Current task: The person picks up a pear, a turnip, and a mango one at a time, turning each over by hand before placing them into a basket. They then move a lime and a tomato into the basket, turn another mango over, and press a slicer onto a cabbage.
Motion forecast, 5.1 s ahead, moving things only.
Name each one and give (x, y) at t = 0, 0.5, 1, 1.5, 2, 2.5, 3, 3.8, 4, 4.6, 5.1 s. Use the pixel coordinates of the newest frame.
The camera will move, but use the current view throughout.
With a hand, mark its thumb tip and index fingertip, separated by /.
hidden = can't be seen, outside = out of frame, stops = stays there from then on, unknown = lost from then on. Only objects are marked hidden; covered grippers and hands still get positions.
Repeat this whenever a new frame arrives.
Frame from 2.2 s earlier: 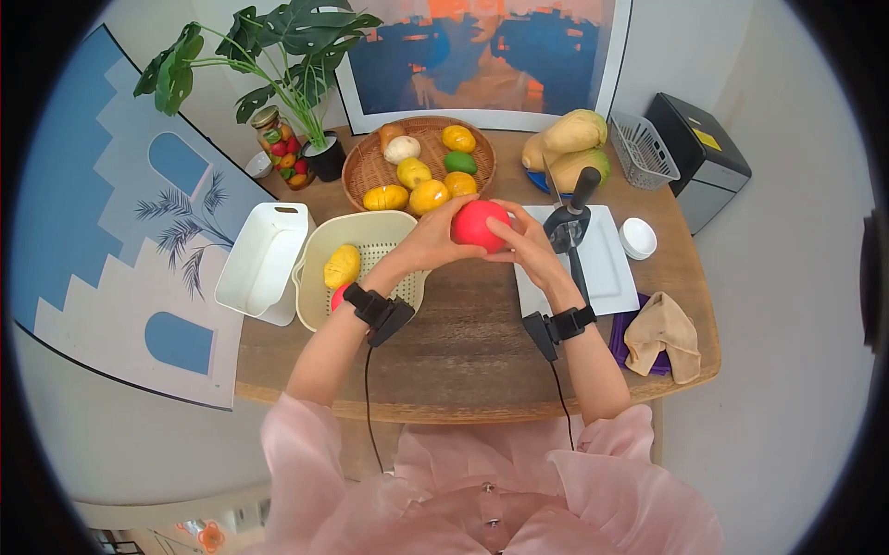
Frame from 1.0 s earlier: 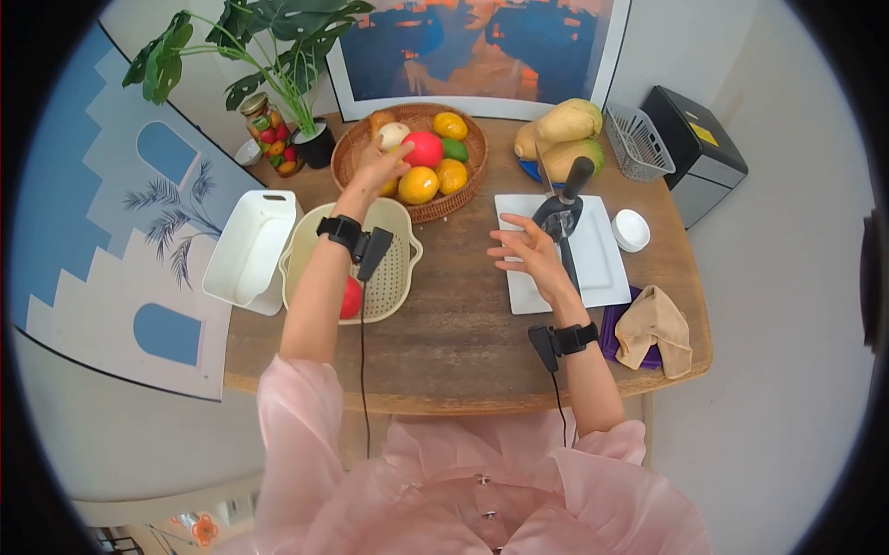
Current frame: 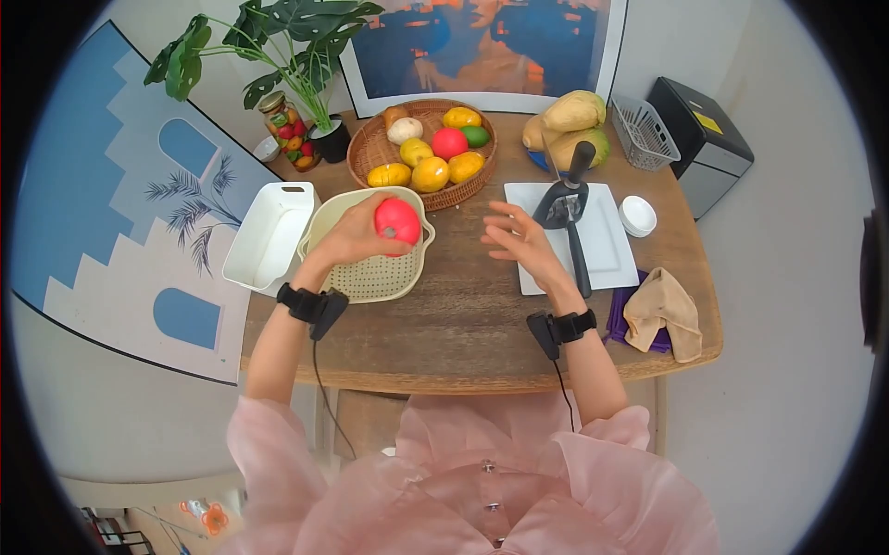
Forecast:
red tomato: (397, 223) (481, 225) (487, 222) (489, 228) (488, 215) (485, 219) (477, 229) (476, 233) (464, 229) (450, 161) (424, 143)
left hand: (407, 252)/(394, 204) (474, 223)/(471, 199) (476, 236)/(474, 195) (480, 255)/(477, 203) (480, 243)/(473, 183) (476, 232)/(467, 206) (477, 250)/(465, 221) (484, 254)/(475, 214) (477, 254)/(458, 206) (464, 174)/(446, 152) (407, 138)/(403, 142)
right hand: (488, 228)/(491, 206) (487, 217)/(487, 196) (483, 229)/(489, 192) (494, 223)/(493, 200) (496, 224)/(498, 188) (483, 239)/(494, 193) (487, 230)/(489, 203) (487, 233)/(484, 208) (476, 234)/(480, 212) (493, 229)/(494, 213) (495, 240)/(491, 227)

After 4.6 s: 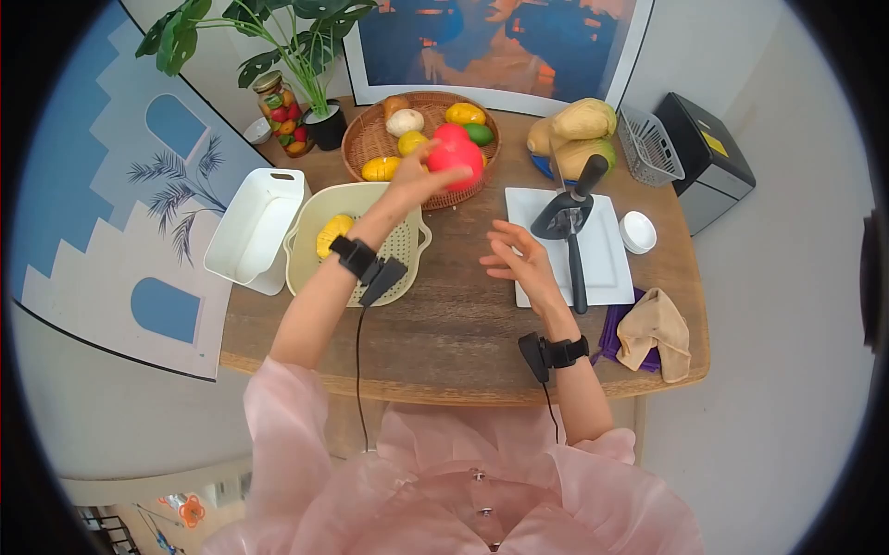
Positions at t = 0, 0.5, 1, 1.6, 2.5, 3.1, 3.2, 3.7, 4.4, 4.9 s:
red tomato: (457, 162) (427, 139) (452, 140) stops
yellow mango: (332, 233) (332, 233) (342, 236) (345, 239) (475, 237) (470, 247) (471, 249) (489, 245) (470, 244) (477, 244)
left hand: (471, 178)/(450, 151) (410, 132)/(404, 136) (349, 263)/(337, 222) (349, 252)/(332, 223) (448, 214)/(463, 214) (453, 226)/(462, 217) (456, 225)/(467, 216) (482, 274)/(481, 216) (470, 253)/(459, 207) (476, 236)/(464, 201)
right hand: (496, 240)/(497, 222) (498, 251)/(493, 236) (475, 261)/(468, 247) (475, 262)/(466, 248) (482, 241)/(486, 209) (468, 255)/(480, 213) (467, 257)/(481, 212) (480, 253)/(497, 212) (481, 257)/(480, 219) (493, 233)/(491, 234)

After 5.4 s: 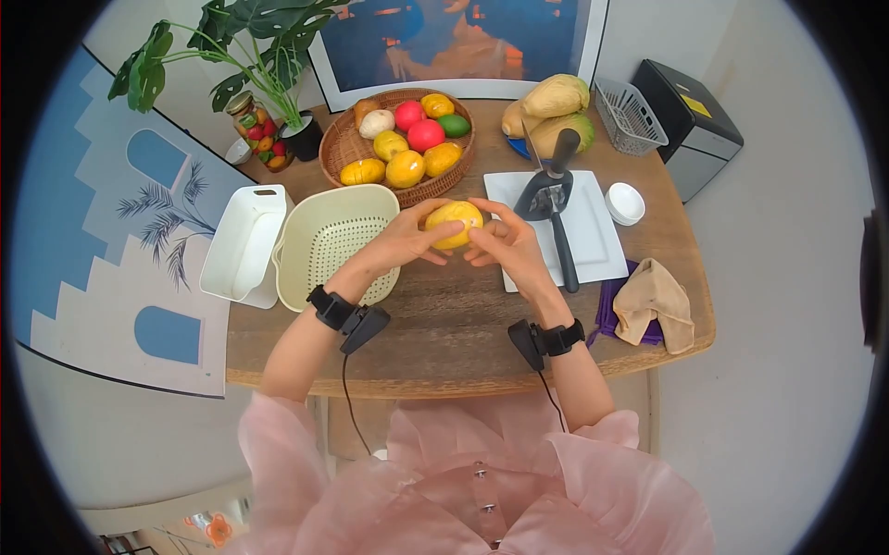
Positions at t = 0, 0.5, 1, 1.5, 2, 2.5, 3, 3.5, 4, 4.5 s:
yellow mango: (454, 223) (406, 137) (401, 142) stops
knife with dark gray handle: (554, 218) (554, 218) (555, 217) (557, 218) (556, 223) (566, 232) (557, 219) stops
left hand: (463, 224)/(455, 204) (430, 146)/(395, 116) (418, 142)/(391, 128) (572, 161)/(580, 126) (556, 162)/(581, 133) (559, 160)/(580, 133) (566, 158)/(577, 140) (565, 154)/(572, 146) stops
right hand: (472, 229)/(470, 204) (546, 243)/(553, 225) (555, 263)/(571, 236) (560, 256)/(569, 226) (557, 256)/(567, 219) (572, 269)/(578, 233) (556, 247)/(565, 216) (560, 259)/(567, 221) (558, 246)/(563, 210) (558, 254)/(564, 217)

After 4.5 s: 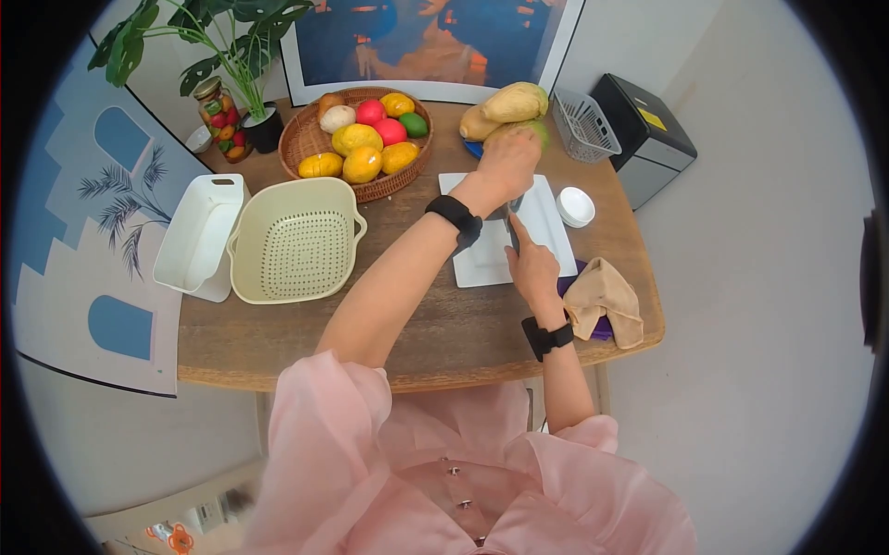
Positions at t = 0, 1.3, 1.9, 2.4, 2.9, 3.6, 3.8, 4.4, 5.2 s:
right hand: (510, 251)/(517, 215) (514, 269)/(523, 227) (509, 257)/(518, 217) (506, 251)/(514, 212) (516, 268)/(525, 227) (507, 249)/(516, 210) (506, 247)/(516, 208) (516, 262)/(525, 223) (506, 245)/(514, 205)

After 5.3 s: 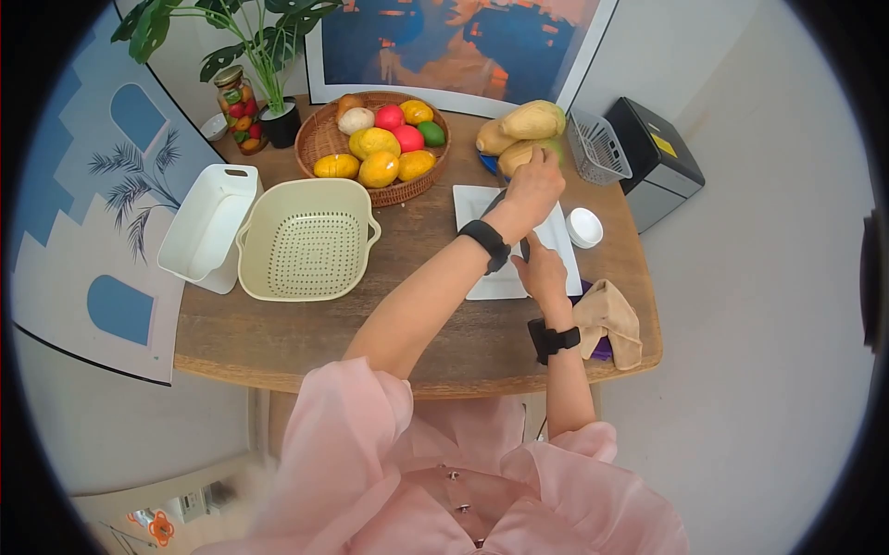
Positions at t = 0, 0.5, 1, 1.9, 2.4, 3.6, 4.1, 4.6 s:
right hand: (517, 261)/(526, 221) (529, 281)/(539, 241) (524, 268)/(532, 230) (528, 278)/(537, 239) (529, 275)/(538, 236) (526, 279)/(535, 240) (526, 277)/(535, 238) (522, 268)/(531, 231)

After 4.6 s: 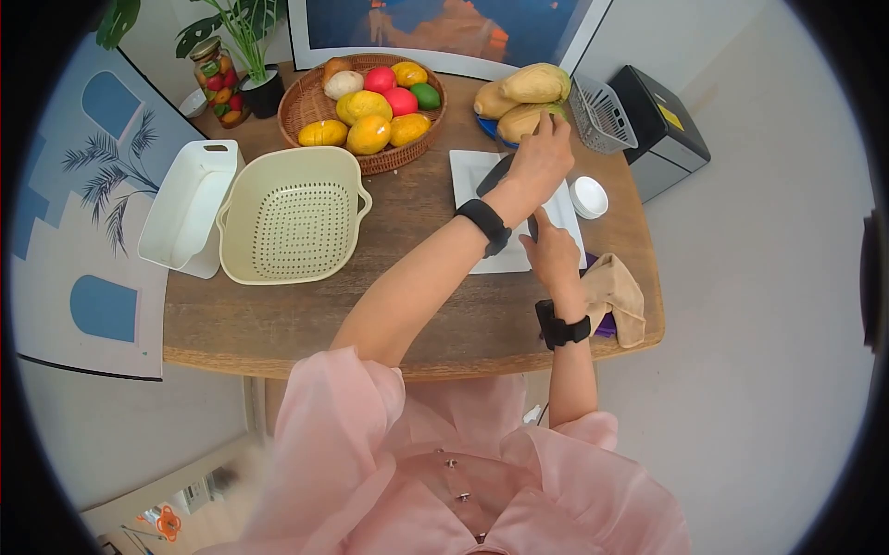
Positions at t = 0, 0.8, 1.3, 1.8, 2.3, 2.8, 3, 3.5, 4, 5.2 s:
right hand: (526, 241)/(535, 201) (532, 253)/(542, 212) (526, 238)/(535, 204) (524, 244)/(534, 207) (533, 259)/(543, 215) (528, 248)/(538, 205) stops

